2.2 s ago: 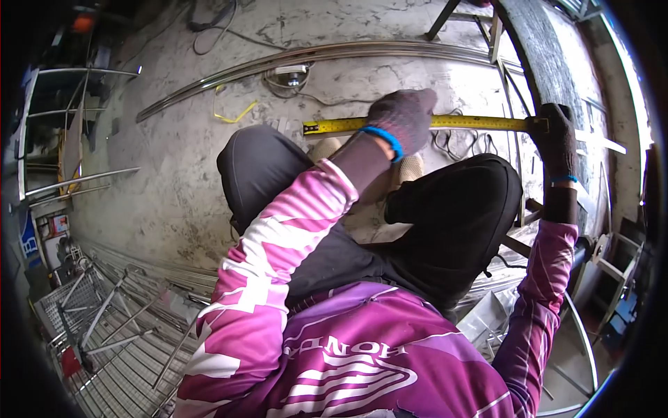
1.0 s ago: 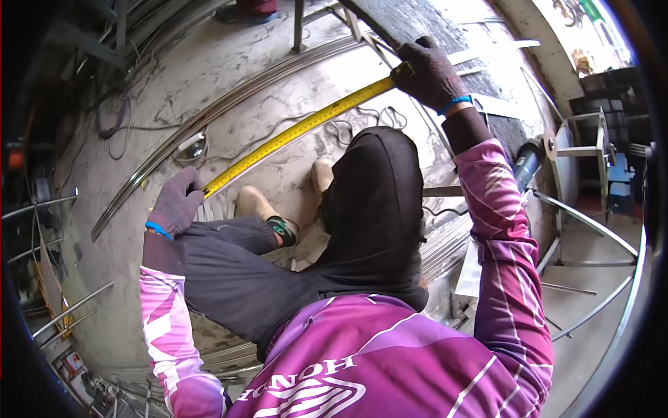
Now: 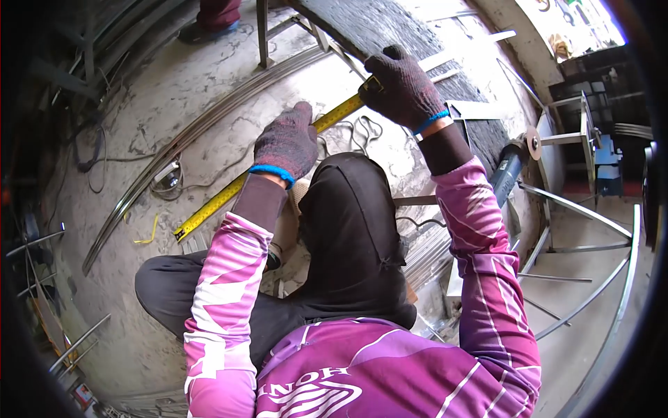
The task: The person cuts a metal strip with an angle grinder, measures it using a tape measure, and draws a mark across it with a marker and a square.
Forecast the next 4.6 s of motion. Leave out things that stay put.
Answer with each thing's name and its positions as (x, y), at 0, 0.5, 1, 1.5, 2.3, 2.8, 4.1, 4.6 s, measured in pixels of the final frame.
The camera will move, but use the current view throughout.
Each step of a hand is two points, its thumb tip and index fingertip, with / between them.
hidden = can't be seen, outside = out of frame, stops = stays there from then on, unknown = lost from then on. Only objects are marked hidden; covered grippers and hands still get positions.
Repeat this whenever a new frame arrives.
yellow and black tape measure: (372, 90) (371, 90) (375, 88) (374, 86) (373, 87) (386, 78) (379, 82) (387, 80)
red marker pen: (446, 75) (446, 75) (446, 75) (446, 75) (446, 75) (446, 75) (442, 56) (512, 85)
right hand: (368, 90)/(373, 72) (373, 83)/(374, 73) (374, 92)/(375, 75) (375, 86)/(374, 71) (367, 85)/(375, 71) (458, 74)/(453, 65) (439, 62)/(438, 58) (485, 69)/(489, 68)

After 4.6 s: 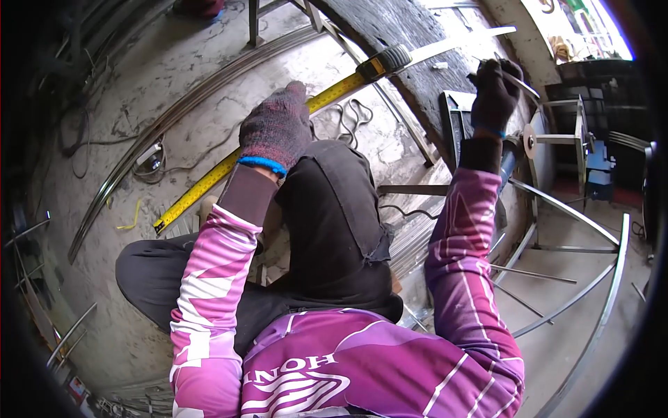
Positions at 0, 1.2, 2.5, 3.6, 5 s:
yellow and black tape measure: (384, 64) (387, 67) (388, 68) (365, 79) (135, 315)
flat metal strip: (336, 98) (322, 112) (320, 113) (318, 114) (423, 211)
red marker pen: (519, 83) (375, 106) (370, 110) (384, 81) (161, 282)
left hand: (303, 108)/(296, 99) (302, 111)/(296, 100) (302, 111)/(295, 99) (234, 185)/(216, 165) (130, 292)/(68, 278)
right hand: (489, 62)/(494, 62) (343, 113)/(347, 102) (339, 118)/(343, 105) (365, 72)/(363, 51) (129, 251)/(87, 224)

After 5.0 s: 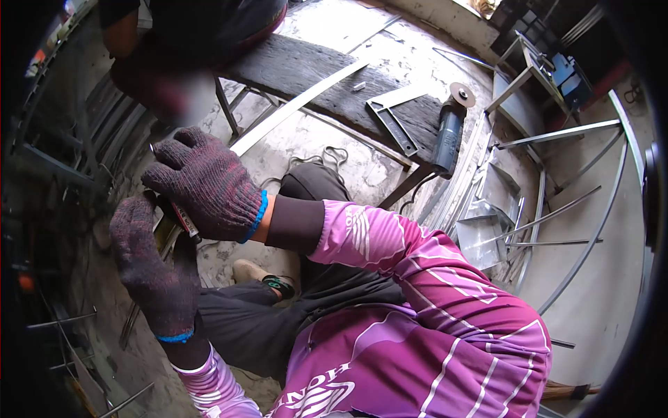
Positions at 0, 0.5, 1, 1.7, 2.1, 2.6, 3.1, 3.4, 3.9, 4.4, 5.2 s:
yellow and black tape measure: (167, 214) (158, 233) (340, 139) (416, 110) stops
flat metal strip: (256, 134) (256, 134) (256, 134) (256, 134) (256, 134) (256, 134) (252, 153) (266, 167) (291, 137) stops
red marker pen: (183, 217) (176, 242) hidden hidden (408, 111) (388, 182) (324, 101) (318, 116) (321, 121) (321, 128) (321, 130)
metal try square: (388, 109) (388, 109) (388, 109) (388, 109) (397, 82) (313, 52) (175, 142) (210, 161) (288, 159) (293, 164) (294, 167)
left hand: (166, 233)/(142, 195) (108, 315)/(61, 227) (338, 182)/(339, 166) (358, 204)/(357, 197) (362, 189)/(358, 178) (329, 91)/(342, 92) (162, 192)/(174, 182) (177, 188)/(193, 187) (259, 158)/(258, 165) (263, 158)/(265, 161) (271, 159)/(267, 163)
right hand: (170, 201)/(156, 178) (156, 227)/(134, 196) (394, 94)/(396, 82) (396, 133)/(396, 122) (392, 114)/(404, 102) (348, 161)/(374, 122) (312, 107)/(307, 92) (309, 120)/(304, 111) (310, 124)/(305, 111) stops

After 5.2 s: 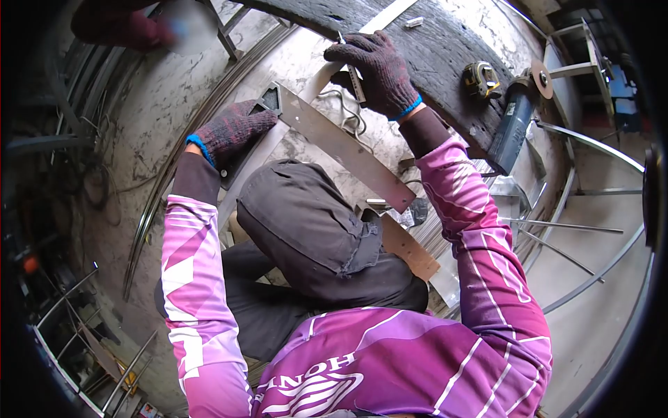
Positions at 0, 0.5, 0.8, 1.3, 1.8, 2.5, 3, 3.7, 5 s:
red marker pen: (355, 82) (353, 82) (353, 82) (354, 81) (354, 83) (353, 83) (353, 85) hidden (338, 82)

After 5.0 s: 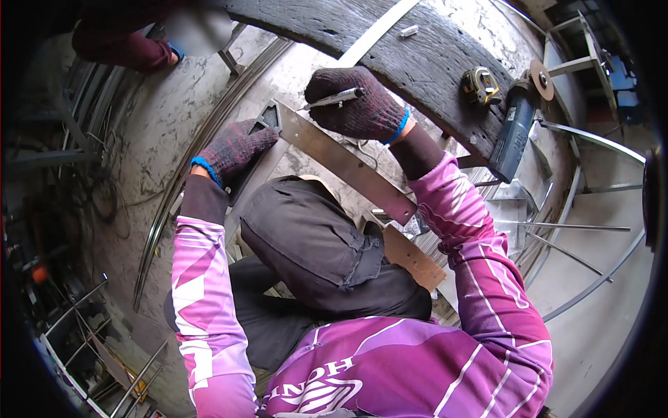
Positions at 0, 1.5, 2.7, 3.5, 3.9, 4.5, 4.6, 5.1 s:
flat metal strip: (301, 113) (300, 111) (299, 112) (310, 109) (326, 126) (300, 288) stops
red marker pen: (334, 99) (334, 100) (336, 89) (347, 89) (358, 74) (416, 42) stops
metal try square: (308, 138) (308, 137) (308, 137) (309, 138) (294, 135) (289, 193) (287, 193) (170, 2)
left hand: (275, 133)/(266, 134) (277, 132)/(266, 135) (277, 133)/(268, 134) (276, 133)/(268, 135) (269, 146)/(264, 142) (267, 190)/(251, 168) (264, 194)/(248, 169) (116, 64)/(140, 60)
right hand: (316, 115)/(315, 104) (314, 117)/(314, 104) (309, 108)/(318, 99) (317, 109)/(324, 103) (325, 73)/(314, 67) (412, 50)/(415, 28) (404, 46)/(409, 24) (408, 42)/(414, 23)

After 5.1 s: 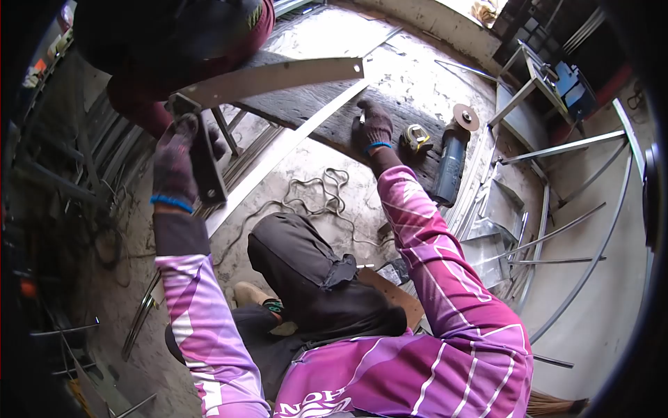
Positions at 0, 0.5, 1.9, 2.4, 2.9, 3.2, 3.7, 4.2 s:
flat metal strip: (271, 159) (271, 159) (271, 159) (271, 159) (271, 159) (271, 159) (271, 159) (242, 168)
red marker pen: (362, 117) (371, 129) (290, 265) (312, 274) (307, 283) (330, 274) (383, 110) (376, 131)
metal try square: (224, 92) (267, 83) (283, 97) stops
small translucent marker cap: hidden hidden hidden (277, 267) (298, 272) hidden hidden hidden
left hand: (188, 115)/(200, 119) (248, 83)/(258, 92) (271, 282)/(258, 270) (266, 281)/(259, 271) (284, 292)/(281, 279) (291, 286)/(287, 275) (197, 241)/(182, 219) (232, 189)/(222, 175)
right hand: (357, 118)/(360, 104) (363, 133)/(370, 114) (269, 292)/(261, 237) (319, 264)/(299, 265) (305, 274)/(277, 262) (304, 274)/(280, 260) (377, 129)/(373, 117) (383, 133)/(376, 117)

